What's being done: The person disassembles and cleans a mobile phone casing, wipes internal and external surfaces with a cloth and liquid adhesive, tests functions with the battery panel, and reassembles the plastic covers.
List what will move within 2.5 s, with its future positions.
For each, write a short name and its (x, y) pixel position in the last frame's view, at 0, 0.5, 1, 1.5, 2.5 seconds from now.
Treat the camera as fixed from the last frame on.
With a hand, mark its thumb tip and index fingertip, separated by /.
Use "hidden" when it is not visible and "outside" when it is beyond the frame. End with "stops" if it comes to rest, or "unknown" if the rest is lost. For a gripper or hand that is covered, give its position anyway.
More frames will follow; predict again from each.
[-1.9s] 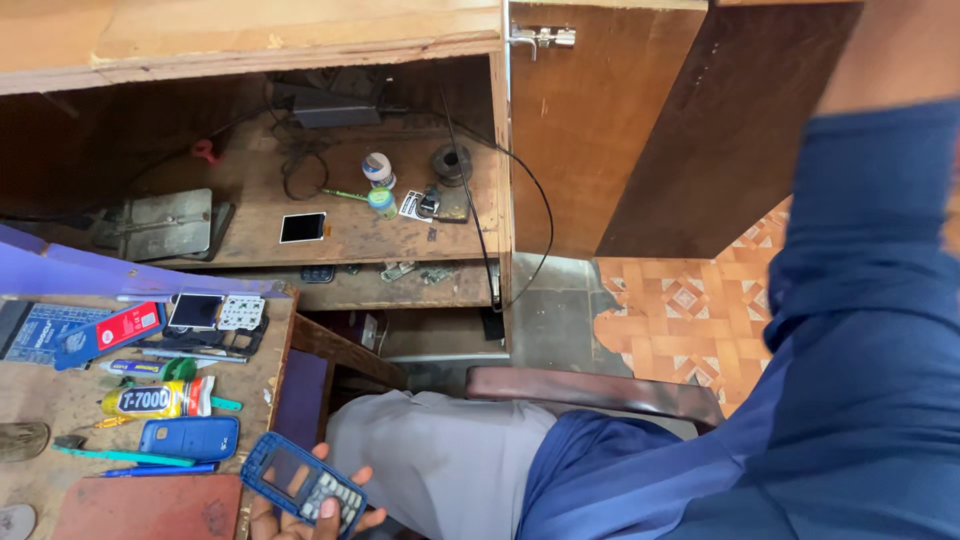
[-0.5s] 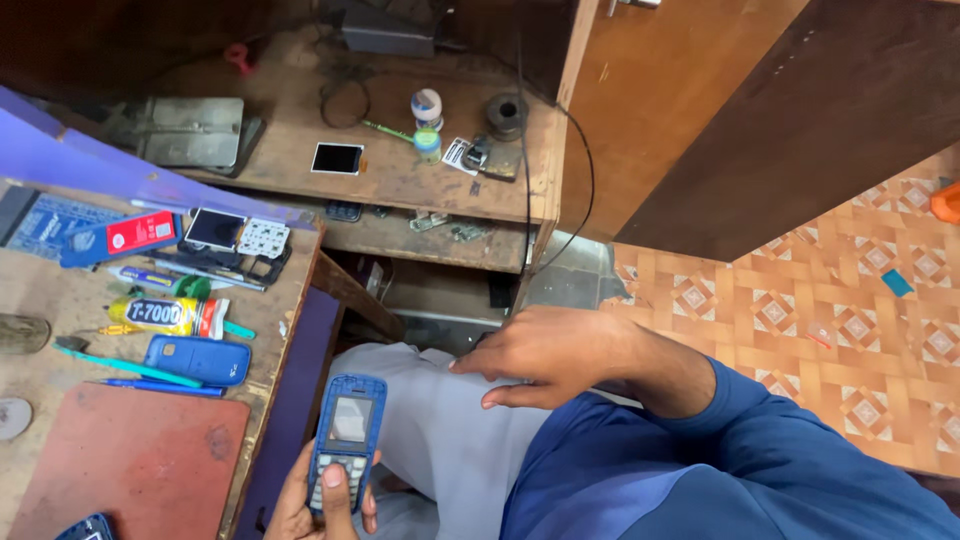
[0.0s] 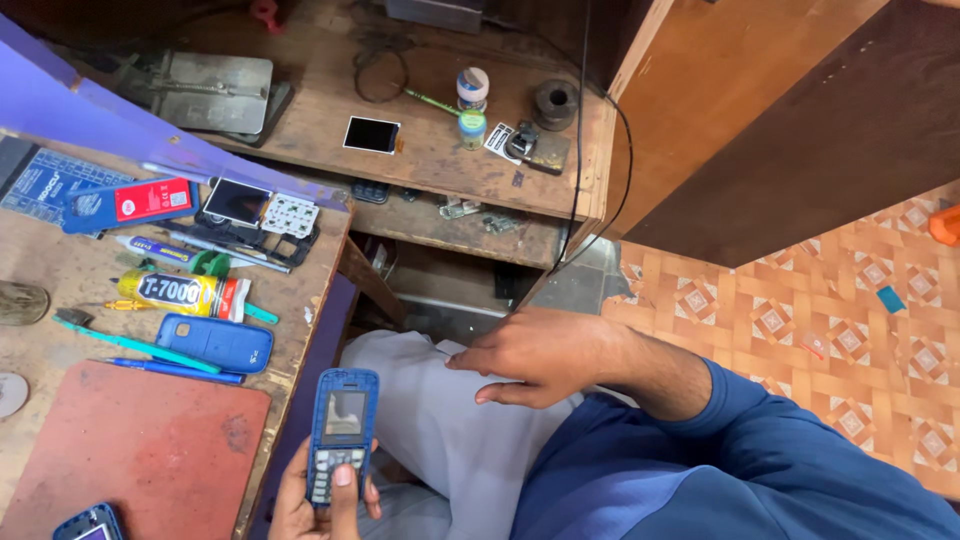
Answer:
blue phone front cover with keypad: (342, 438) (341, 426) (313, 440) outside (203, 506)
left hand: (345, 462)/(329, 429) (341, 450)/(336, 427) (311, 466)/(309, 443) outside outside/(183, 522)
right hand: (484, 401)/(455, 367) (478, 399)/(448, 363) (468, 416)/(435, 381) (388, 476)/(345, 450) (391, 437)/(356, 411)

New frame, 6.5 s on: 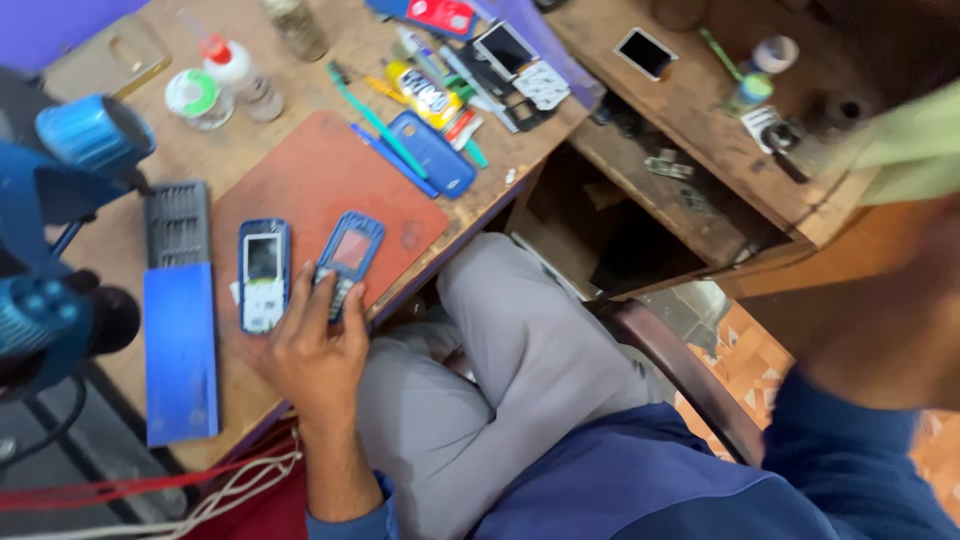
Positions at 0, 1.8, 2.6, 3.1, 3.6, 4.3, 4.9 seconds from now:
blue phone front cover with keypad: (346, 264) (360, 254) (360, 253) (362, 249) (361, 249) (358, 245) (358, 252)
light green cloth: (907, 147) (356, 83) (534, 196) hidden hidden (341, 253) (355, 234)
small plastic bottle with red cap: (243, 78) (303, 108) (409, 198) hidden hidden hidden hidden
left hand: (353, 283)/(329, 274) (374, 282)/(352, 271) stops
right hand: (877, 111)/(871, 64) (322, 113)/(338, 104) (445, 199)/(473, 180) unknown

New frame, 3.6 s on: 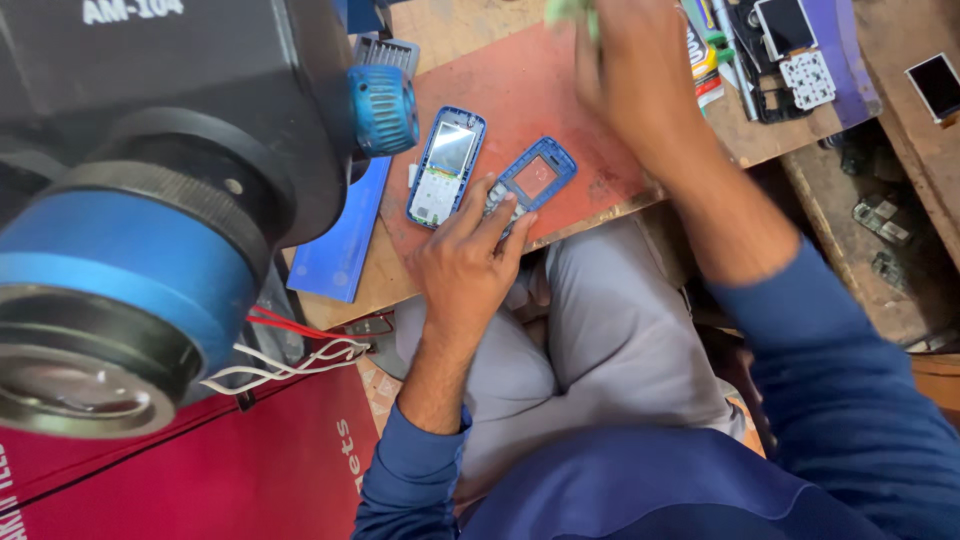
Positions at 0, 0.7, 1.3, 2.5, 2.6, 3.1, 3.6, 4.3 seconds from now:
blue phone front cover with keypad: (528, 183) (527, 178) (523, 185) (511, 197) stops
light green cloth: hidden (508, 179) (529, 165) (542, 167) (538, 167) (533, 146) (528, 160) (547, 156)

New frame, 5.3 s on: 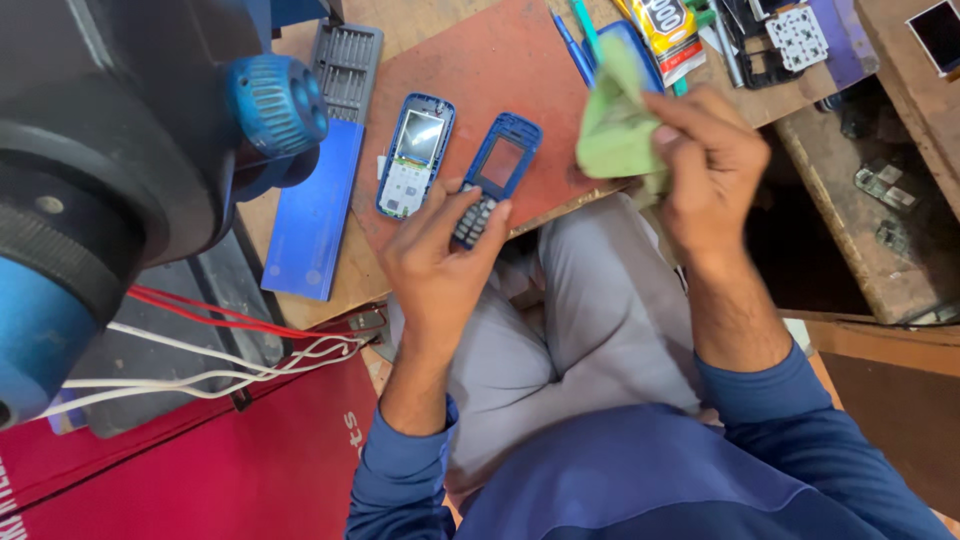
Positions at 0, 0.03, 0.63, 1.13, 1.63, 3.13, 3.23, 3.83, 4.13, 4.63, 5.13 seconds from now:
blue phone front cover with keypad: (495, 179) (492, 177) (432, 168) (414, 168) (423, 174) (487, 198) (488, 199) (494, 200) (492, 200) (493, 208) (490, 199)
light green cloth: (619, 120) (631, 114) (575, 137) (575, 137) (575, 137) (575, 137) (575, 137) (481, 175) (514, 133) (466, 160) (521, 140)
left hand: (496, 208)/(471, 194) (487, 209)/(464, 192) (376, 201)/(437, 184) (370, 202)/(422, 180) (385, 197)/(418, 172) (523, 229)/(453, 174) (523, 236)/(455, 175) (512, 233)/(466, 195) (511, 233)/(461, 185) stops
right hand: (662, 141)/(637, 112) (670, 139)/(650, 109) (528, 61)/outside unknown

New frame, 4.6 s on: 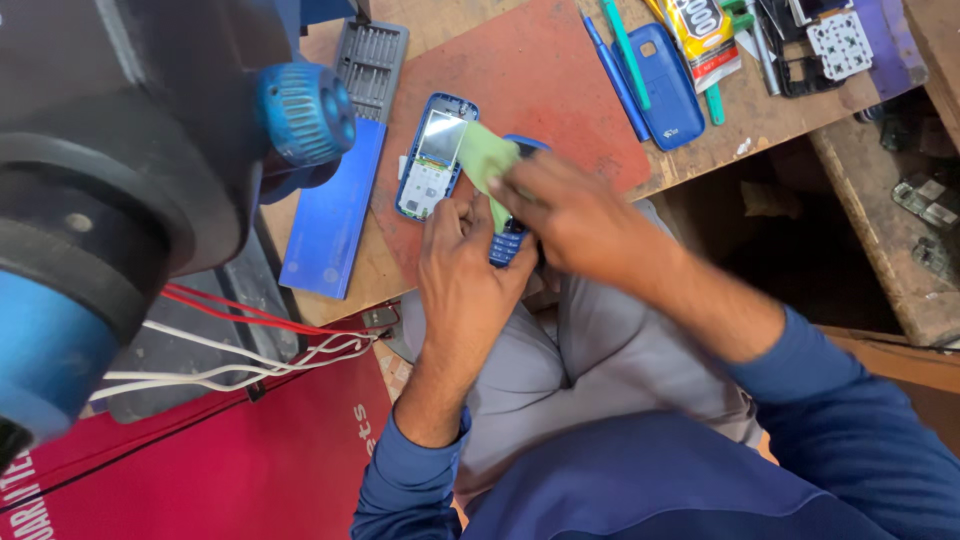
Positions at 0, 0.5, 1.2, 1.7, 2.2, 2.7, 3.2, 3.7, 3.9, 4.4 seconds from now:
blue phone front cover with keypad: (513, 210) (511, 201) (509, 211) (510, 200) (511, 189) (504, 192) (510, 194) stops
light green cloth: (489, 162) (546, 144) (498, 161) (538, 130) (622, 156) (540, 182) (536, 156) (500, 186) (526, 141) (542, 148)
left hand: (529, 237)/(483, 187) (531, 237)/(484, 186) (526, 238)/(484, 185) (528, 239)/(483, 184) (513, 225)/(470, 171) (517, 228)/(476, 181) (513, 232)/(482, 178) stops
right hand: (540, 229)/(510, 180) (545, 213)/(523, 167) (536, 213)/(511, 173) (561, 202)/(537, 163) (638, 170)/(652, 160) (525, 208)/(514, 176) (532, 177)/(519, 158) (520, 189)/(507, 169) (539, 162)/(528, 144) (545, 166)/(544, 148)

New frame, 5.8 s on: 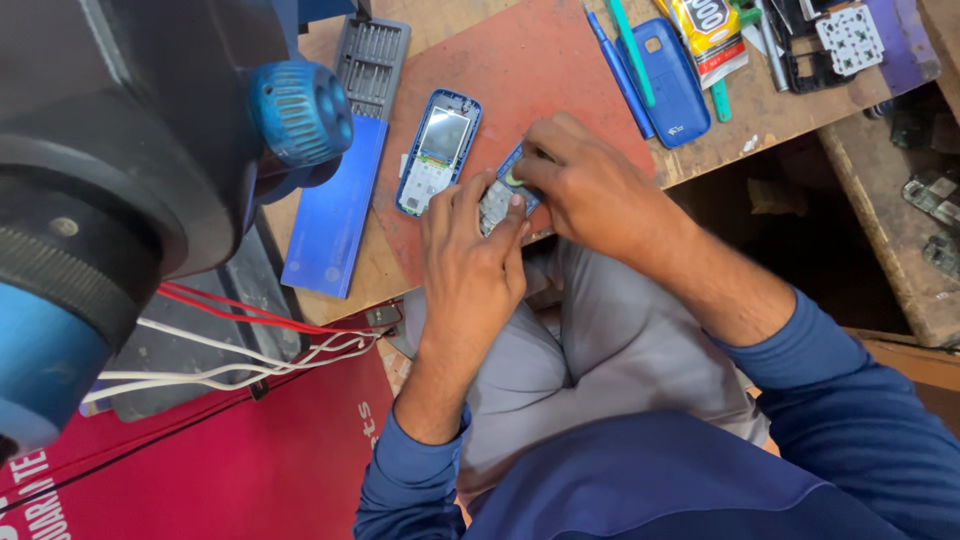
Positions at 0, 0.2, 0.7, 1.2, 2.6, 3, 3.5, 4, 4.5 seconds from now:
blue phone front cover with keypad: (511, 191) (512, 188) (513, 189) (510, 187) (566, 117) stops
open phone body with screen: (438, 153) (438, 153) (438, 153) (438, 153) (469, 197) (459, 203) (456, 209) (459, 206) (462, 203)
light green cloth: (514, 177) (518, 179) (524, 164) hidden (524, 215) (471, 199) (464, 192) (465, 170) (474, 199)
left hand: (524, 229)/(522, 198) (527, 228)/(523, 196) (525, 226)/(524, 193) (525, 224)/(524, 191) (483, 231)/(461, 207) (488, 233)/(473, 209) stops
right hand: (527, 213)/(516, 172) (535, 208)/(521, 175) (540, 193)/(528, 155) (536, 222)/(524, 176) (521, 212)/(514, 193) (495, 226)/(467, 192) (495, 217)/(467, 180) (493, 218)/(471, 173) (503, 215)/(475, 184)

